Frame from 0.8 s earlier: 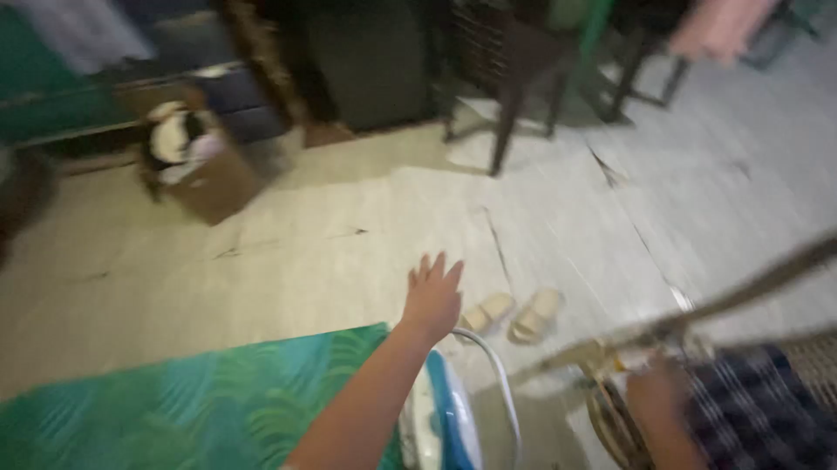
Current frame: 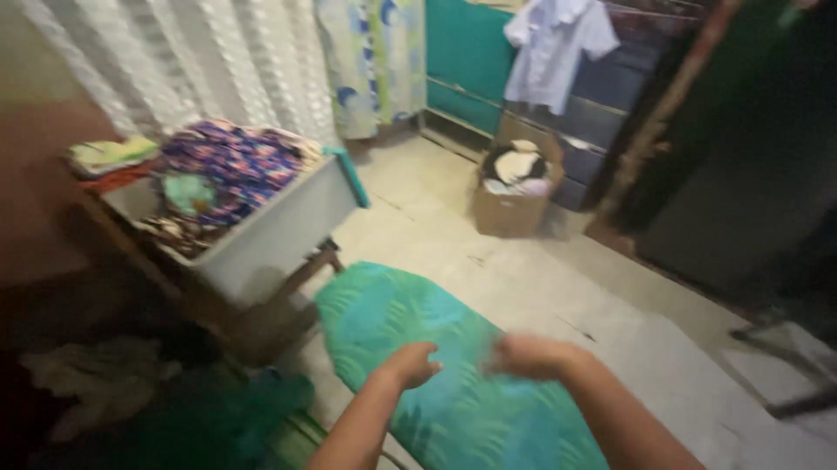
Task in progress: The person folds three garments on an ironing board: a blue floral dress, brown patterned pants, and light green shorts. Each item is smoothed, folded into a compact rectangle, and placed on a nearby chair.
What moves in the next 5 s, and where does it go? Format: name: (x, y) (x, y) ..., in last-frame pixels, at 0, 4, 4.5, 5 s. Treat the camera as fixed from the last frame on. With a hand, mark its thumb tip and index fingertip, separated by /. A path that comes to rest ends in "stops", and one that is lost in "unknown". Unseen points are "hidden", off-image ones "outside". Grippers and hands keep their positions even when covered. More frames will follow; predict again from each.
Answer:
blue floral garment: (238, 163) (439, 310) (420, 311) (467, 305)
left hand: (441, 365)/(436, 347) (549, 332)/(550, 329) (539, 348)/(538, 332) (456, 285)/(459, 277)
right hand: (494, 367)/(497, 335) (555, 349)/(544, 342) (558, 312)/(554, 317) (586, 276)/(572, 284)

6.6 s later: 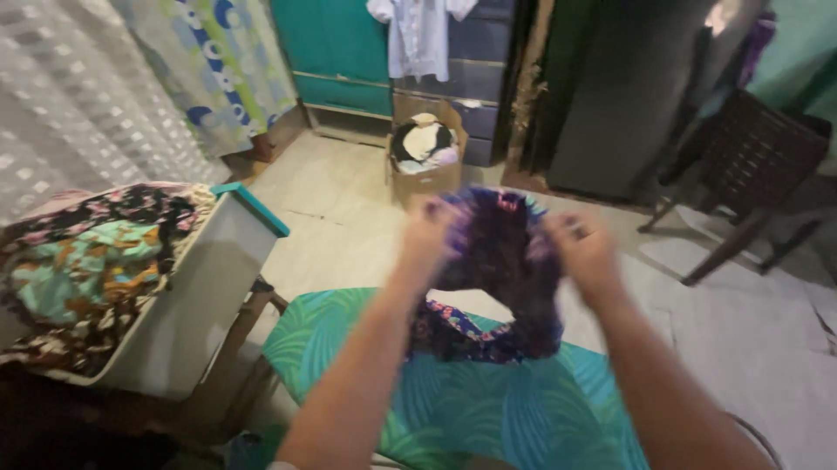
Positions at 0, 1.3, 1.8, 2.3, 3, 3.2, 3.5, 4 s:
blue floral garment: (504, 274) hidden (532, 220) (454, 238) (442, 370) (433, 372) (450, 378) (446, 375)
right hand: (548, 219)/(549, 225) (454, 323)/(473, 285) (477, 325)/(476, 308) (678, 328)/(679, 325) (583, 427)/(587, 420) (556, 382)/(586, 363) (607, 395)/(615, 398) (647, 457)/(661, 434)

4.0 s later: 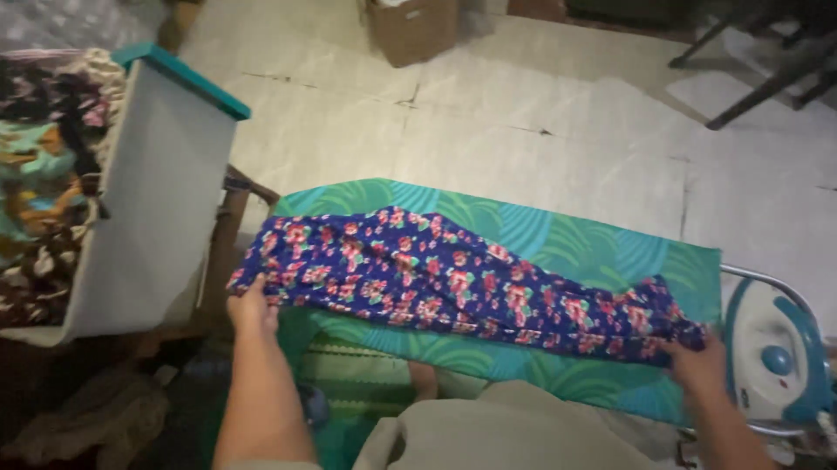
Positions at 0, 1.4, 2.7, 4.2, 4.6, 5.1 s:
blue floral garment: (458, 281) (495, 290) (463, 291) (475, 290) stops
left hand: (266, 275)/(254, 272) (536, 222)/(527, 209) (657, 245)/(644, 199) (408, 238)/(416, 214) (410, 229)/(414, 225) (420, 222)/(416, 207)
right hand: (668, 349)/(687, 327) (700, 302)/(691, 300) (693, 292)/(696, 210) (521, 347)/(507, 322) (478, 344)/(464, 326) (501, 338)/(500, 329)

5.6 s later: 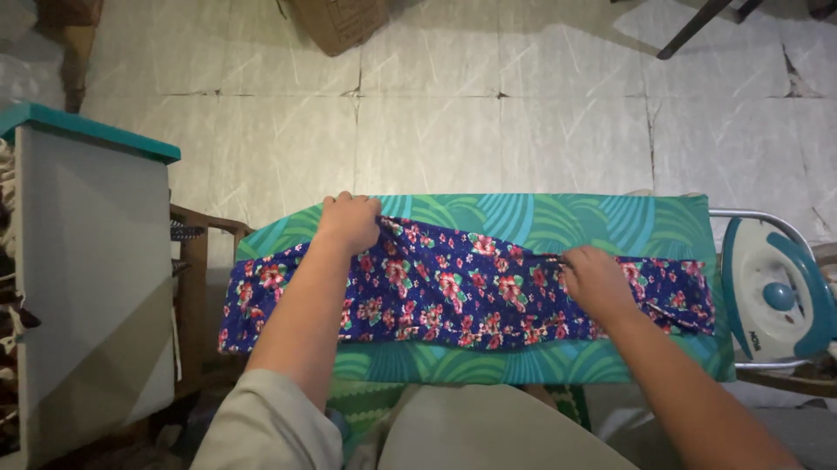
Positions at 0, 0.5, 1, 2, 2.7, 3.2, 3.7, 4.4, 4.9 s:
blue floral garment: (464, 290) (463, 292) (459, 288) (448, 282) (445, 280) (454, 294) (456, 293) (456, 290) (430, 294)
left hand: (368, 225)/(373, 213) (367, 228)/(370, 217) (361, 224)/(369, 219) (225, 287)/(194, 297) (184, 314)/(172, 310) (386, 281)/(365, 254) (416, 293)/(388, 253) (413, 289)/(384, 253) (229, 265)/(192, 260)
right hand: (563, 272)/(562, 260) (575, 270)/(576, 267) (568, 274)/(571, 267) (673, 323)/(692, 326) (699, 308)/(700, 308) (534, 308)/(550, 270) (504, 321)/(519, 273) (507, 303)/(523, 266) (382, 236)/(391, 204)

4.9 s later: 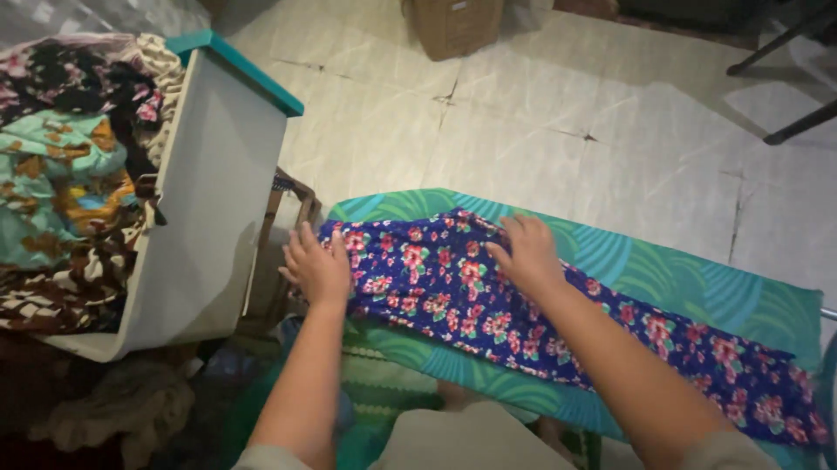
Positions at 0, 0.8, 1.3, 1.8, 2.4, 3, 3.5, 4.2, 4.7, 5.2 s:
blue floral garment: (523, 313) (506, 310) (533, 305) (544, 313) (528, 304) (530, 305) (523, 297) (517, 305) (452, 289) (447, 282)
left hand: (342, 236)/(312, 222) (333, 235)/(326, 233) (387, 246)/(375, 225) (466, 288)/(452, 250) (488, 307)/(478, 265) (496, 312)/(478, 268) (504, 305)/(488, 269) (511, 299)/(502, 269) (499, 282)/(518, 281) (481, 277)/(483, 242)
right hand: (491, 246)/(506, 219) (473, 206)/(484, 208) (478, 262)/(493, 233) (646, 339)/(681, 336) (674, 346)/(717, 342) (700, 347)/(727, 333) (717, 348)/(751, 341) (736, 358)/(733, 344) (610, 318)/(597, 293) (616, 329)/(611, 317)

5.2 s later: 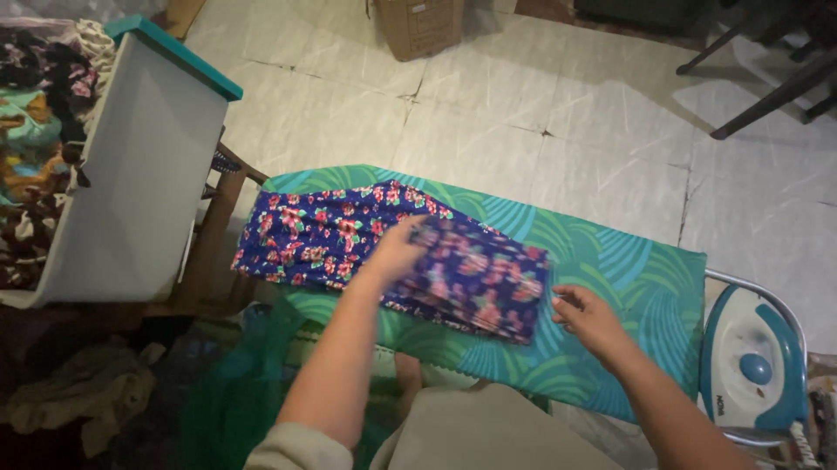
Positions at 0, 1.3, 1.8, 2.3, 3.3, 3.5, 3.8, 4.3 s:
blue floral garment: (399, 258) (454, 264) (505, 277) (506, 274) (485, 282) (478, 275) (463, 246) (457, 281)
left hand: (429, 252)/(433, 220) (519, 310)/(489, 268) (483, 236)/(493, 243) (440, 255)/(453, 253) (438, 272)/(421, 259) (422, 247)/(425, 256) (390, 184)/(449, 202) (416, 254)/(413, 251)
right hand: (555, 301)/(553, 292) (596, 300)/(594, 291) (619, 278)/(625, 272) (459, 278)/(481, 245) (529, 294)/(527, 285) (511, 286)/(506, 260) (480, 336)/(448, 313) (494, 352)/(502, 304)

